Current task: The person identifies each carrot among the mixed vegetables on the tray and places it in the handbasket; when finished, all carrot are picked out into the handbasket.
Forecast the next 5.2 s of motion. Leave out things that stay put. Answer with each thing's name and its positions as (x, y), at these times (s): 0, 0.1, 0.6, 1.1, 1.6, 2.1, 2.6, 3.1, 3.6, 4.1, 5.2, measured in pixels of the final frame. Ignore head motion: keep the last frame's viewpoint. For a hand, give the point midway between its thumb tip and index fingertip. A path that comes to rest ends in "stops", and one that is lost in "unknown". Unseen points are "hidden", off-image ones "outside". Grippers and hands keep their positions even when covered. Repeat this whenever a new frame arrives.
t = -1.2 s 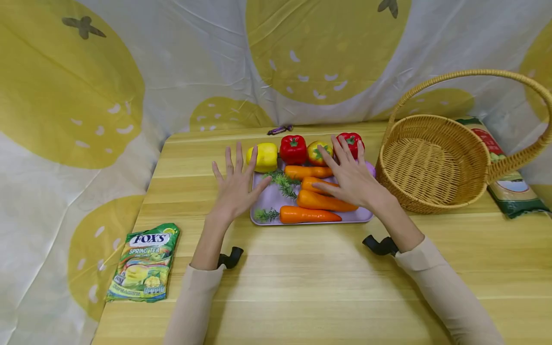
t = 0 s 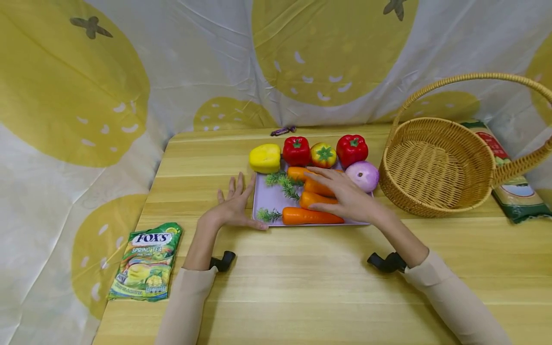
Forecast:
orange carrot with green leaves: (317, 201) (317, 201) (317, 201) (317, 200) (316, 200) (318, 201) (317, 200) (316, 201) (315, 199) (321, 195) (398, 150)
right hand: (301, 190) (301, 192) (303, 197) (301, 201) (302, 201) (303, 200) (300, 200) (300, 200) (301, 197) (305, 192) (386, 141)

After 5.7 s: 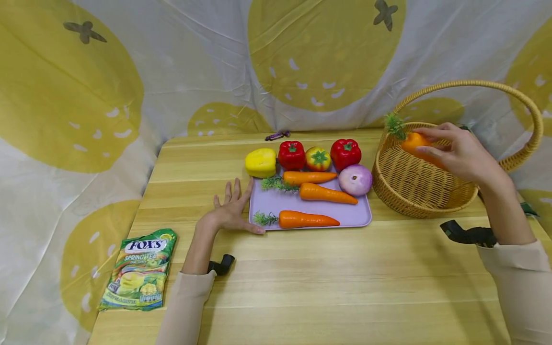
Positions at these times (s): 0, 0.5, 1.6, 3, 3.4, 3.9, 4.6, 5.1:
orange carrot with green leaves: (424, 149) (438, 148) (425, 158) stops
right hand: (412, 141) (419, 136) (403, 145) (405, 138) (399, 140) (357, 162) (292, 209) (278, 215)

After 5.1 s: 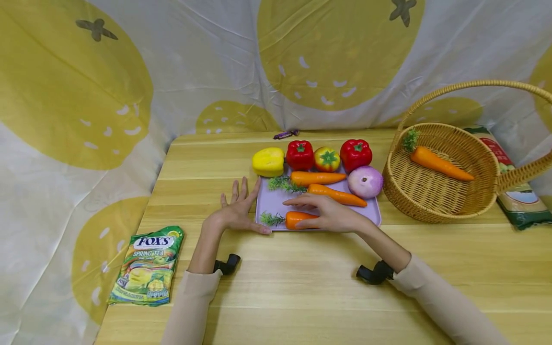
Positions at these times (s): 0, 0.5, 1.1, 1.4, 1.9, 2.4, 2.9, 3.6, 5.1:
orange carrot with green leaves: (304, 220) (304, 219) (304, 219) (305, 219) (305, 220) (319, 206) (363, 173) (452, 142) (433, 169)
right hand: (285, 217) (283, 220) (285, 222) (285, 221) (287, 220) (301, 208) (351, 171) (435, 128) (407, 158)

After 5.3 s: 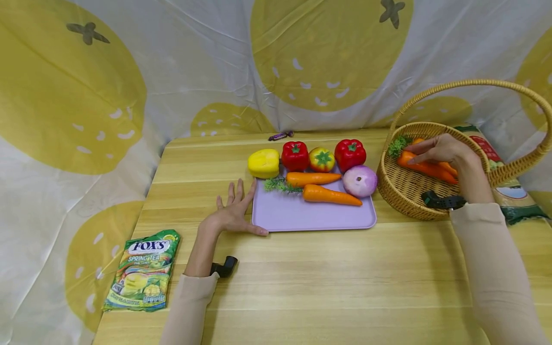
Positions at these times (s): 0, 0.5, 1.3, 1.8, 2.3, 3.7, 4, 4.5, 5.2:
right hand: (400, 156) (399, 154) (399, 154) (404, 147) (411, 141) (310, 182) (306, 187) (306, 191) (307, 193)

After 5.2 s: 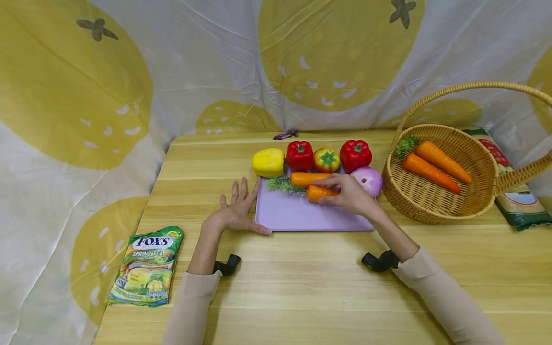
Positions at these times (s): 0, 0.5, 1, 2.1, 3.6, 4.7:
orange carrot with green leaves: (324, 194) (324, 194) (321, 196) (402, 155) (429, 170) (430, 180)
right hand: (311, 193) (311, 194) (308, 194) (383, 148) (405, 161) (407, 170)

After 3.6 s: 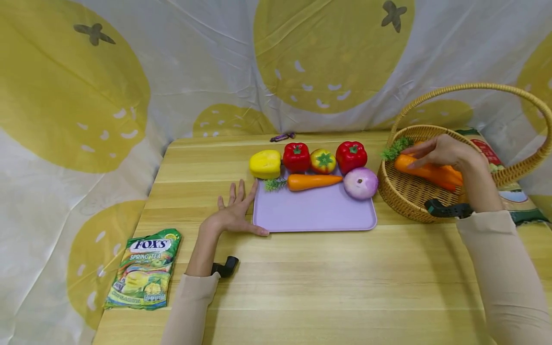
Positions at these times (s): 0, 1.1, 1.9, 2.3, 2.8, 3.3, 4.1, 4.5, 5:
orange carrot with green leaves: (423, 170) (424, 180) stops
right hand: (400, 162) (402, 170) (401, 169) (402, 169) (404, 164) (404, 153) (326, 174) (303, 183) (297, 184)

